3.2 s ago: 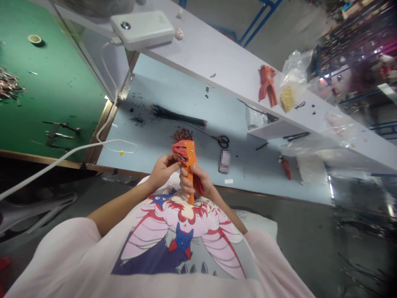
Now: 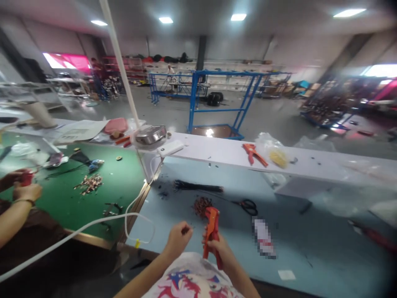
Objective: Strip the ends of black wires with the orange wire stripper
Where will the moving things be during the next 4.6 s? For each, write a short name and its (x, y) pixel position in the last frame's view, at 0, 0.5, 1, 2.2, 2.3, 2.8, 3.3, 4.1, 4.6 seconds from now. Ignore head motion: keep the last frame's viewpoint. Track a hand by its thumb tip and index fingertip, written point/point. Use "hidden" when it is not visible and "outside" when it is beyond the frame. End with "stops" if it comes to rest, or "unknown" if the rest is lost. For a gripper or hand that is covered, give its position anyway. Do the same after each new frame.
short black wire: (187, 229) (187, 219) (187, 219) (190, 225) (190, 226) (191, 224) (192, 225) (191, 224) (190, 221)
left hand: (192, 230)/(190, 236) (191, 218)/(191, 223) (193, 221)/(193, 221) (191, 227)/(193, 225) (191, 227)/(193, 225) (193, 225)/(194, 227) (194, 226)/(195, 228) (193, 226)/(195, 226) (191, 224)/(193, 223)
right hand: (208, 242)/(206, 229) (209, 247)/(204, 231) (208, 248)/(207, 234) (208, 253)/(204, 247) (207, 253)/(204, 247) (209, 252)/(207, 251) (210, 253)/(208, 255) (206, 250)/(213, 258) (211, 253)/(207, 247)

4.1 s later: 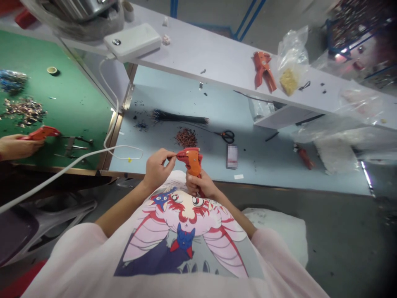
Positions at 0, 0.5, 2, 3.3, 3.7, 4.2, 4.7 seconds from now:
orange wire stripper: (193, 163) (197, 161) (188, 164) (202, 155) (197, 156) (196, 157) (190, 157)
short black wire: (172, 156) (172, 154) (167, 160) (172, 163) (176, 162) (177, 162) (165, 151)
left hand: (175, 157)/(178, 157) (173, 156)/(175, 155) (172, 159)/(176, 157) (174, 164)/(175, 165) (178, 164)/(179, 165) (179, 163)/(182, 164) (167, 152)/(169, 151)
right hand: (188, 177)/(194, 180) (194, 180)/(189, 174) (186, 166)/(185, 162) (202, 165)/(199, 158) (194, 170)/(194, 161) (194, 169)/(193, 161) (193, 167)/(186, 165)

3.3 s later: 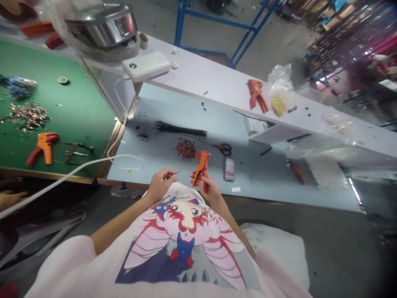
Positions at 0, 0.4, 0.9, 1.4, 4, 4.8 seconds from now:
orange wire stripper: (202, 167) (197, 168) (197, 169) (192, 169) hidden (181, 166)
short black wire: (173, 174) (178, 174) (178, 174) (168, 163) hidden hidden
left hand: (176, 176)/(176, 176) (180, 175)/(180, 176) (181, 175)/(183, 175) (170, 163)/(171, 162) unknown
right hand: (202, 177)/(199, 170) (195, 182)/(194, 173) (194, 181)/(194, 173) (194, 179)/(187, 176) unknown

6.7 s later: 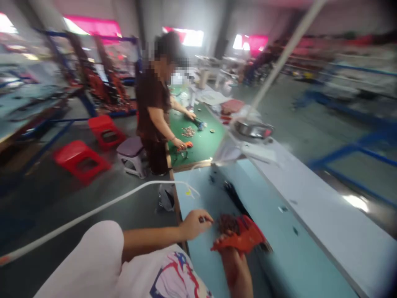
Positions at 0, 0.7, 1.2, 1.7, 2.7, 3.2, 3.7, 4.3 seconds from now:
orange wire stripper: (242, 238) outside (255, 270) (252, 273) (251, 273) (252, 269) (270, 273) (294, 294)
short black wire: (207, 220) (256, 253) (246, 234) (246, 240) (243, 239) (243, 237) (237, 236) (226, 209)
left hand: (209, 224)/(213, 224) (257, 257)/(256, 259) (246, 237)/(247, 239) (246, 241)/(247, 245) (244, 241)/(245, 244) (241, 237)/(242, 239) (234, 234)/(238, 237) (223, 210)/(225, 212)
right hand: (235, 245)/(227, 235) outside/(244, 282) (243, 273)/(236, 261) (237, 272)/(232, 265) (236, 268)/(225, 275) (237, 271)/(228, 261) (241, 255)/(244, 258) (256, 264)/(260, 269)

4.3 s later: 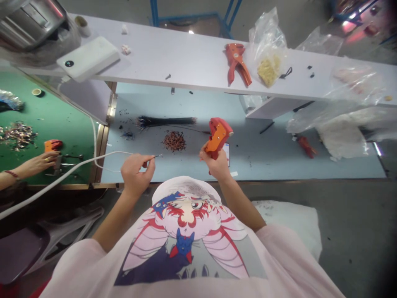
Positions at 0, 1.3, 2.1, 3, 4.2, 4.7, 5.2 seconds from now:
orange wire stripper: (217, 138) (196, 166) (196, 166) (198, 164) (196, 163) (205, 150) (202, 148)
short black wire: (154, 157) (175, 158) (173, 160) (175, 159) (174, 159) (176, 159) (185, 164)
left hand: (155, 161)/(156, 160) (175, 161)/(177, 159) (175, 161)/(177, 161) (176, 160)/(178, 162) (177, 159)/(178, 159) (176, 161)/(178, 160) (184, 168)/(187, 168)
right hand: (199, 153)/(202, 151) (197, 183)/(189, 180) (196, 181)/(191, 183) (199, 180)/(193, 182) (194, 178)/(199, 183) (199, 168)/(195, 161) (190, 163)/(192, 162)

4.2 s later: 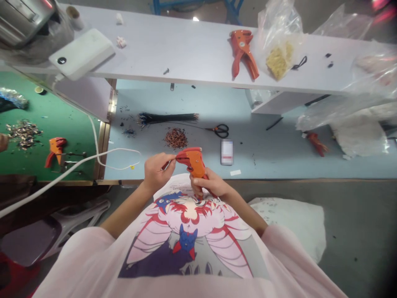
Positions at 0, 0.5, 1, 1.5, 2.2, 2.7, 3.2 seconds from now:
orange wire stripper: (195, 165) (204, 151) (201, 149) (206, 139) (200, 148) (192, 157) (194, 159)
short black wire: (172, 160) (174, 160) (184, 165) (161, 161) (172, 155) (180, 157) (181, 164)
left hand: (175, 160)/(176, 160) (174, 162)/(176, 161) (182, 169)/(186, 168) (162, 163)/(164, 161) (174, 156)/(172, 156) (182, 158)/(181, 159) (186, 163)/(186, 162)
right hand: (192, 180)/(198, 185) (197, 170)/(194, 162) (189, 165)/(190, 163) (202, 151)/(203, 147) (194, 159)/(191, 153) (195, 170)/(187, 168) (199, 174)/(190, 173)

